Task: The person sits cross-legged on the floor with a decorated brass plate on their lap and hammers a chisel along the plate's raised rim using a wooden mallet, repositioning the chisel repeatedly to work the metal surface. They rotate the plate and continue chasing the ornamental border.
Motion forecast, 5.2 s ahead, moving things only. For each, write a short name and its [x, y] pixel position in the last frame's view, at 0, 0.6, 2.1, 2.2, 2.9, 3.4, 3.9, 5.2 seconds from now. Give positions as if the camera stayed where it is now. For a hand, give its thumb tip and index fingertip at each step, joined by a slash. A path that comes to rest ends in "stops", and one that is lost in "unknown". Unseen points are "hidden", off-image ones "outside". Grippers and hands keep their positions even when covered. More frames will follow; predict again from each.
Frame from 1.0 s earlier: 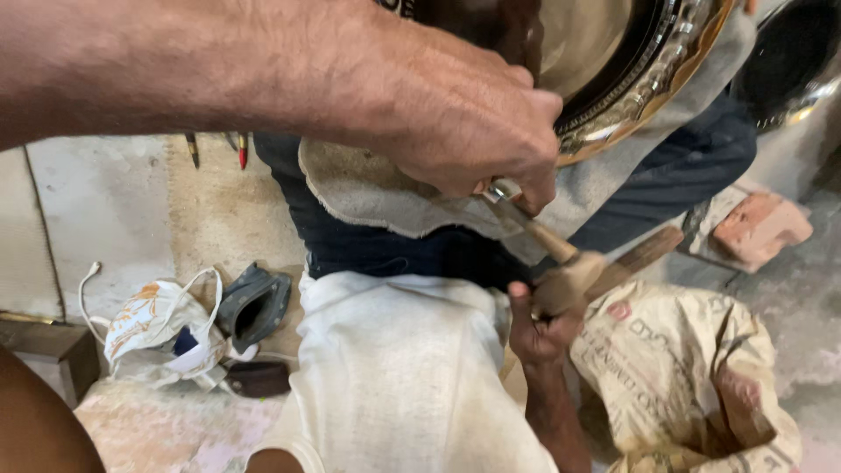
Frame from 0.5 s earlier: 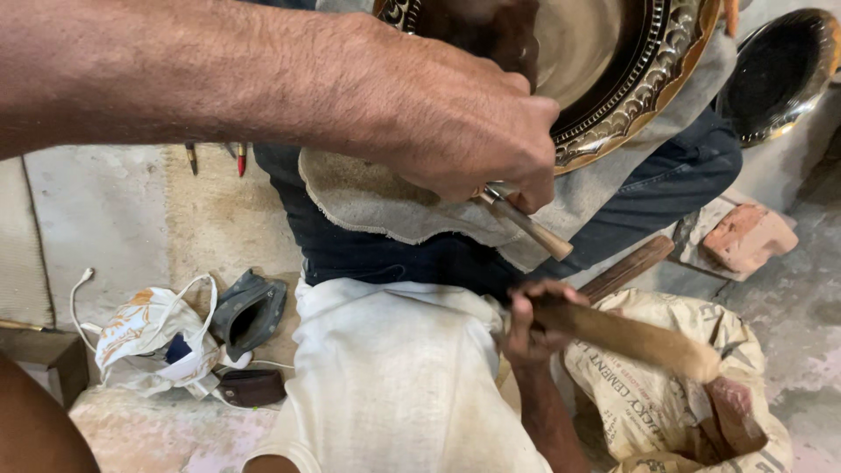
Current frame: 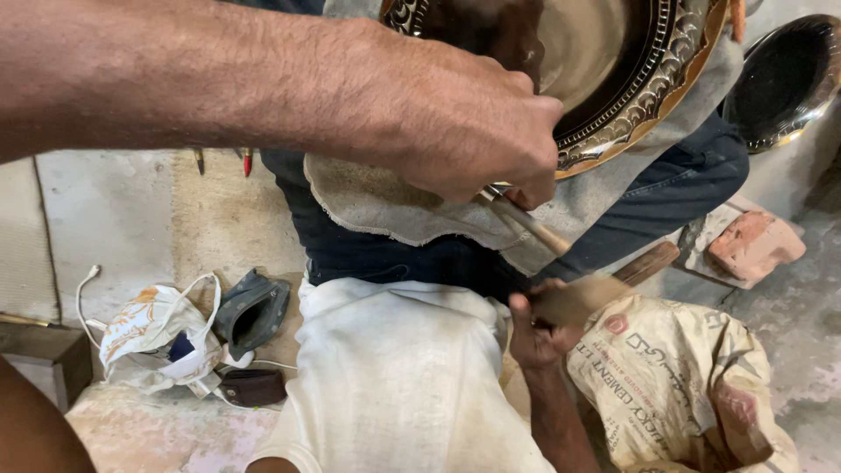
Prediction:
wooden-handled metal chisel: [523, 219] [535, 186] [524, 153] [524, 156] [600, 138] [623, 219] [613, 235] [608, 188]
wooden mallet: [578, 302] [608, 248] [624, 223] [637, 225] outside [809, 196] outside [712, 224]
left hand: [471, 178]/[522, 192] [472, 158]/[529, 171] [452, 138]/[507, 137] [452, 140]/[509, 137] [520, 148]/[596, 124] [564, 200]/[636, 203] [564, 199]/[620, 219] [545, 184]/[614, 165]
right hand: [517, 296]/[546, 287] [537, 286]/[574, 270] [553, 289]/[592, 258] [547, 284]/[587, 255] [779, 139]/outside [693, 239]/[718, 241] [731, 270]/[762, 268] [675, 221]/[695, 223]

